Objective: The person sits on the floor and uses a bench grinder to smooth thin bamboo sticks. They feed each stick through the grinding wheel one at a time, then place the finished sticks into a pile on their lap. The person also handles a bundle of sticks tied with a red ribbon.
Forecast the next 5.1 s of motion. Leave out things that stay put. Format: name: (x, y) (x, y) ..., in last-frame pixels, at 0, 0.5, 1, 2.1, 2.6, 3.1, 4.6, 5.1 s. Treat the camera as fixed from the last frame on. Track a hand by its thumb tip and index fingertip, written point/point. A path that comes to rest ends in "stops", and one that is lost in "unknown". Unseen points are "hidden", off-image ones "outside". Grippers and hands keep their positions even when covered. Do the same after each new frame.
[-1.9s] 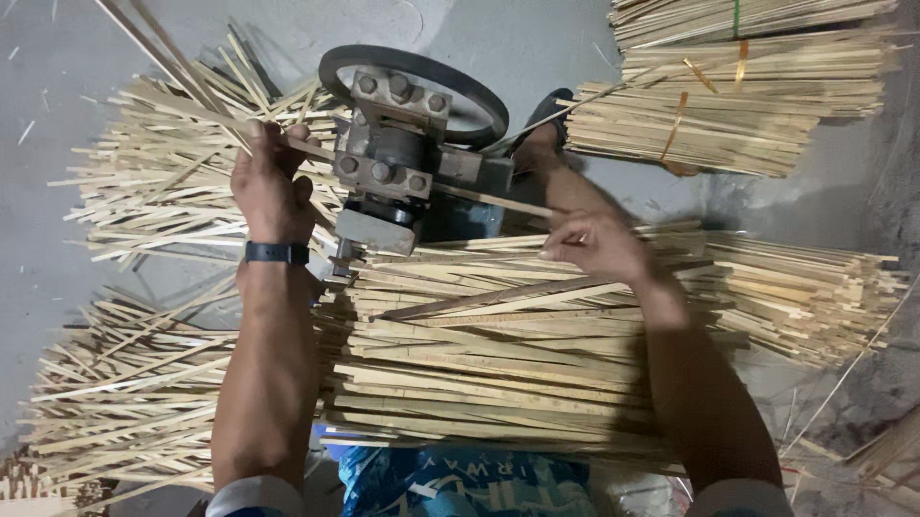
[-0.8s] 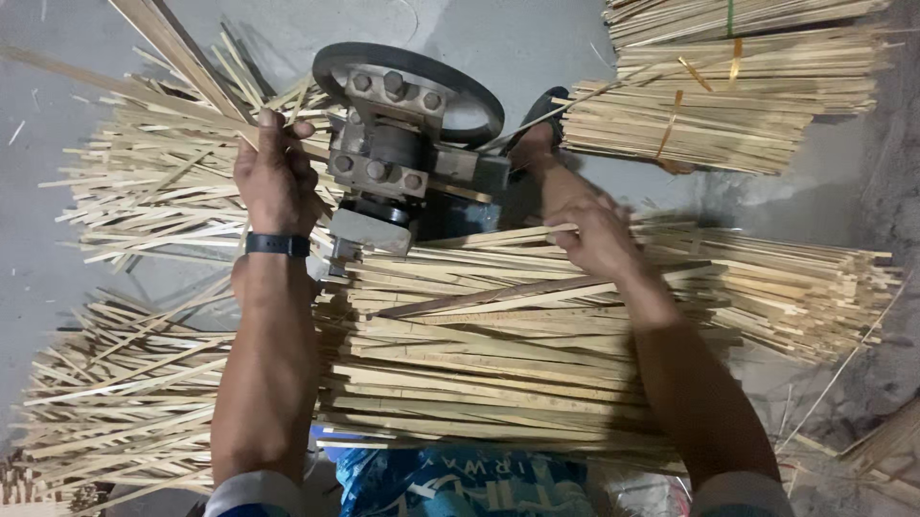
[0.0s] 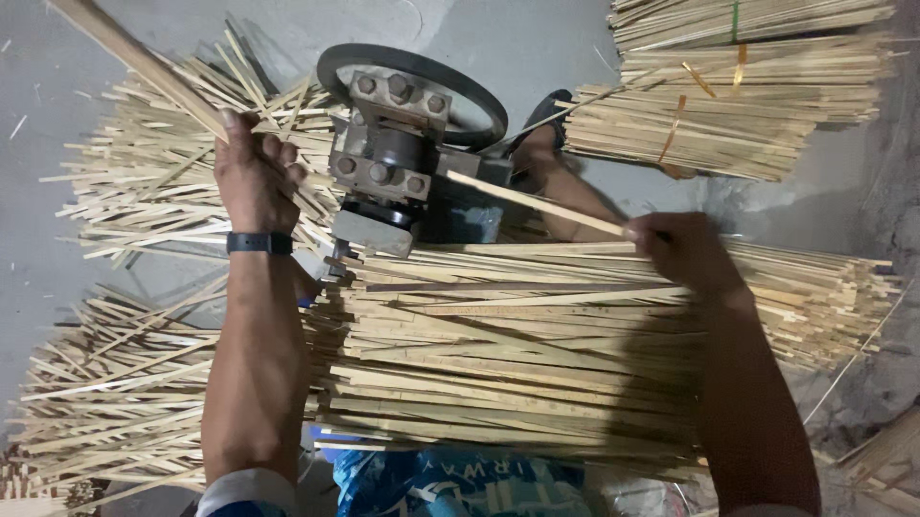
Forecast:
bunch of thin bamboo sticks: (194, 103) (227, 110) (232, 97) (187, 111) (215, 120) (220, 122) (171, 114) (223, 117)
dark brown bamboo stick: (589, 221) (473, 194) (187, 102) hidden hidden hidden hidden hidden
narrow pale bamboo stick: hidden hidden hidden (715, 69) (568, 37) stops
thin bamboo stick: hidden hidden hidden hidden (592, 226) (577, 211) hidden hidden
thin bamboo stick: hidden hidden hidden hidden hidden hidden (593, 236) (438, 189)
left hand: (226, 112)/(256, 122) (269, 114)/(281, 125) (260, 108)/(282, 119) (213, 126)/(247, 134) (262, 127)/(262, 141) (273, 128)/(268, 138) (202, 115)/(228, 121) (263, 116)/(267, 129)
right hand: (630, 232)/(624, 234) (566, 223)/(559, 218) (581, 246)/(580, 242) (620, 176)/(620, 158) (628, 223)/(629, 224) (634, 225)/(637, 224) (633, 248)/(629, 250) (554, 246)/(554, 234)

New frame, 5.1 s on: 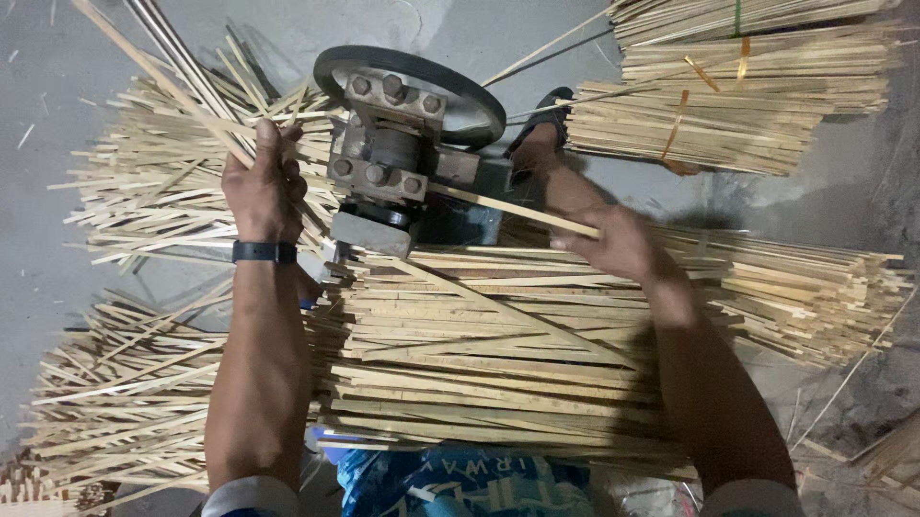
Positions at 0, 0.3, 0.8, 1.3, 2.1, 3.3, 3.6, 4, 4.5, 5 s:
bunch of thin bamboo sticks: (223, 122) (224, 113) (210, 121) (179, 127) (221, 120) (216, 115) (202, 114) (172, 118) (219, 117) (211, 114)
thin bamboo stick: (438, 190) (196, 118) (134, 118) hidden hidden hidden hidden hidden hidden hidden
thin bamboo stick: (525, 319) (525, 319) (525, 319) (564, 290) (269, 141) hidden hidden hidden hidden hidden
thin bamboo stick: hidden hidden hidden hidden hidden (271, 139) (172, 113) hidden hidden hidden
thin bamboo stick: hidden hidden hidden hidden hidden hidden hidden (579, 220) (442, 193) (177, 117)
left hand: (262, 121)/(267, 133) (261, 113)/(268, 131) (237, 118)/(250, 131) (196, 122)/(224, 124) (260, 115)/(267, 130) (255, 115)/(264, 130) (239, 113)/(249, 125) (198, 112)/(226, 122) (251, 118)/(257, 128) (241, 116)/(249, 127)
right hand: (556, 245)/(556, 232) (562, 276)/(563, 264) (584, 267)/(583, 259) (593, 308)/(591, 306) (556, 271)/(557, 252) (561, 267)/(567, 255) (573, 271)/(575, 261) (612, 229)/(610, 230) (571, 269)/(573, 244) (575, 286)/(578, 269)

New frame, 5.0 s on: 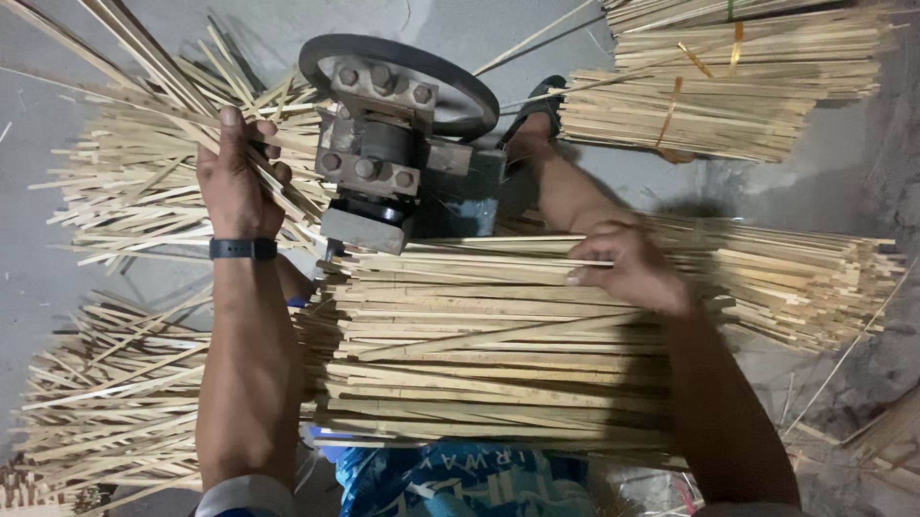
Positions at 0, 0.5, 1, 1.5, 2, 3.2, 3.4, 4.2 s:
bunch of thin bamboo sticks: (194, 108) (151, 112) (212, 112) (164, 113) (191, 114) (146, 107) (147, 107) (187, 113)
thin bamboo stick: (553, 261) (556, 210) (236, 129) hidden hidden hidden hidden hidden
brownish bamboo stick: hidden hidden hidden (546, 207) (169, 114) hidden hidden hidden
thin bamboo stick: hidden hidden hidden hidden hidden (576, 211) (483, 194) (165, 117)
left hand: (226, 109)/(234, 120) (172, 103)/(198, 119) (247, 110)/(245, 118) (198, 107)/(215, 130) (235, 112)/(236, 121) (176, 100)/(193, 118) (172, 96)/(183, 119) (223, 113)/(223, 122)
right hand: (571, 278)/(574, 260) (595, 224)/(598, 222) (569, 249)/(574, 246) (589, 214)/(587, 215) (577, 239)/(580, 241) (611, 217)/(608, 221) (565, 213)/(562, 211) (559, 246)/(560, 242)

